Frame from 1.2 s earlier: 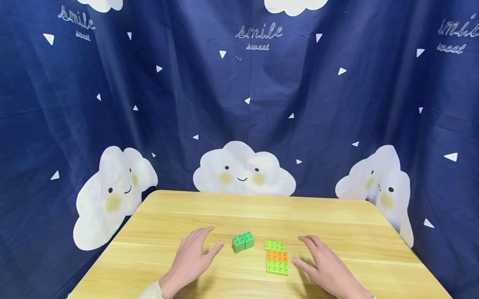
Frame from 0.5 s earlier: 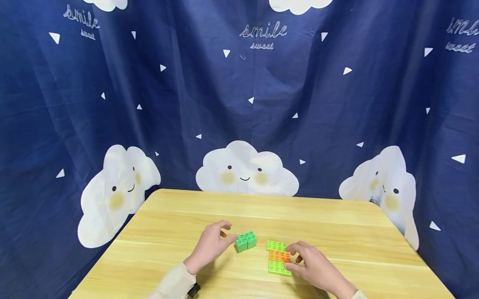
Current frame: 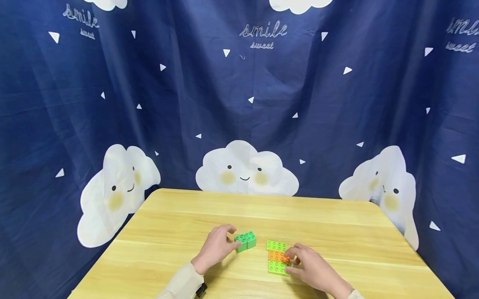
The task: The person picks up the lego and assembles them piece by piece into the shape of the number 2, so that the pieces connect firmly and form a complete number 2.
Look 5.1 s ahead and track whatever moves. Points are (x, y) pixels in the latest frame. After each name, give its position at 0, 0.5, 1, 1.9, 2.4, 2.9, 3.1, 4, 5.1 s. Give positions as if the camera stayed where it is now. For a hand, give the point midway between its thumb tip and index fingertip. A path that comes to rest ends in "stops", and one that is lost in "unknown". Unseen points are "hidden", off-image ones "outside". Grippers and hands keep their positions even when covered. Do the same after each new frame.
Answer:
green square lego brick: (242, 243) (241, 242) (242, 242) (242, 253) (246, 258) (253, 262) (256, 265) (259, 272) (260, 274)
lime green flat lego plate: (278, 267) (278, 268) (278, 267) (271, 273) (268, 275) (265, 279) (264, 279) (267, 281) (268, 285)
left hand: (238, 238) (241, 240) (241, 244) (242, 257) (245, 261) (253, 264) (256, 267) (260, 275) (260, 275)
right hand: (283, 267) (279, 272) (281, 274) (277, 278) (274, 281) (272, 283) (270, 284) (270, 285) (264, 276)

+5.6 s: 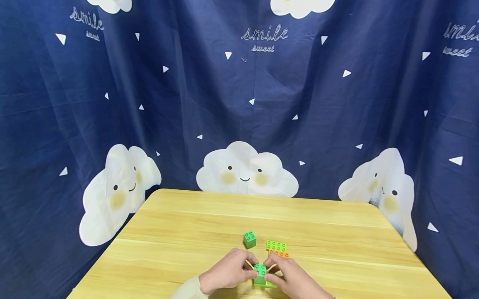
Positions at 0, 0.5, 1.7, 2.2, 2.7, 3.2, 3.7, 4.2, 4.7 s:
right hand: (263, 277) (263, 278) (262, 277) (262, 278) (261, 278) (266, 267) (282, 254) (283, 262) (285, 264)

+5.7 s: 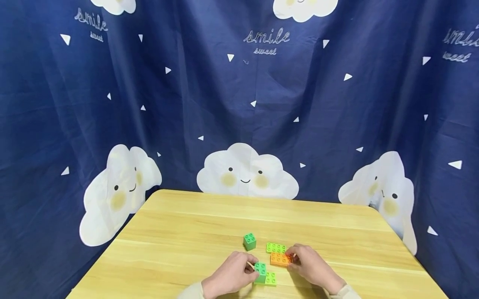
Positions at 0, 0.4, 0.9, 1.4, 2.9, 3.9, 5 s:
orange flat lego plate: (281, 259) (280, 257) (277, 254) (274, 254) (267, 266) stops
left hand: (259, 272) (259, 262) (257, 255) (260, 253) (260, 270) stops
right hand: (286, 264) (285, 262) (282, 261) (278, 260) (271, 273) (271, 275) (259, 271)

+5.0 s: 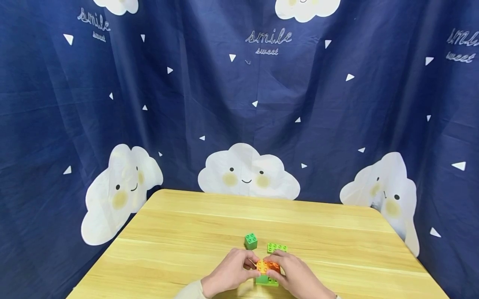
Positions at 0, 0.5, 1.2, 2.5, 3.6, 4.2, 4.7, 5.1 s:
right hand: (260, 271) (260, 272) (260, 271) (261, 269) (264, 243) (255, 234) (251, 237) (250, 240)

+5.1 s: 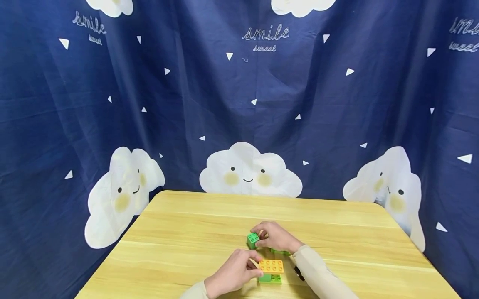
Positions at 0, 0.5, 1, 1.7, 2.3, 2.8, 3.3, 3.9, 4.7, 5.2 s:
green square lego brick: (253, 241) (255, 239) (261, 236) (278, 240) (283, 245) (279, 254) (277, 259) stops
right hand: (252, 239) (253, 239) (258, 234) (275, 239) (280, 244) (277, 253) (275, 258) stops

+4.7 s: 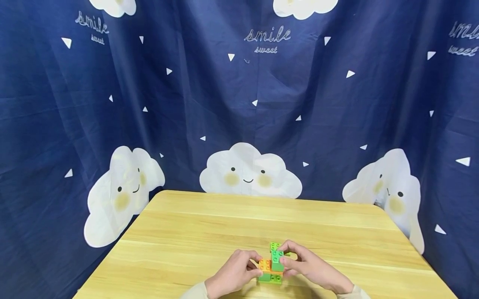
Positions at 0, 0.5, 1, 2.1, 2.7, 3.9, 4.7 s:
right hand: (278, 259) (277, 258) (277, 258) (275, 256) (276, 258) (284, 238) (283, 252)

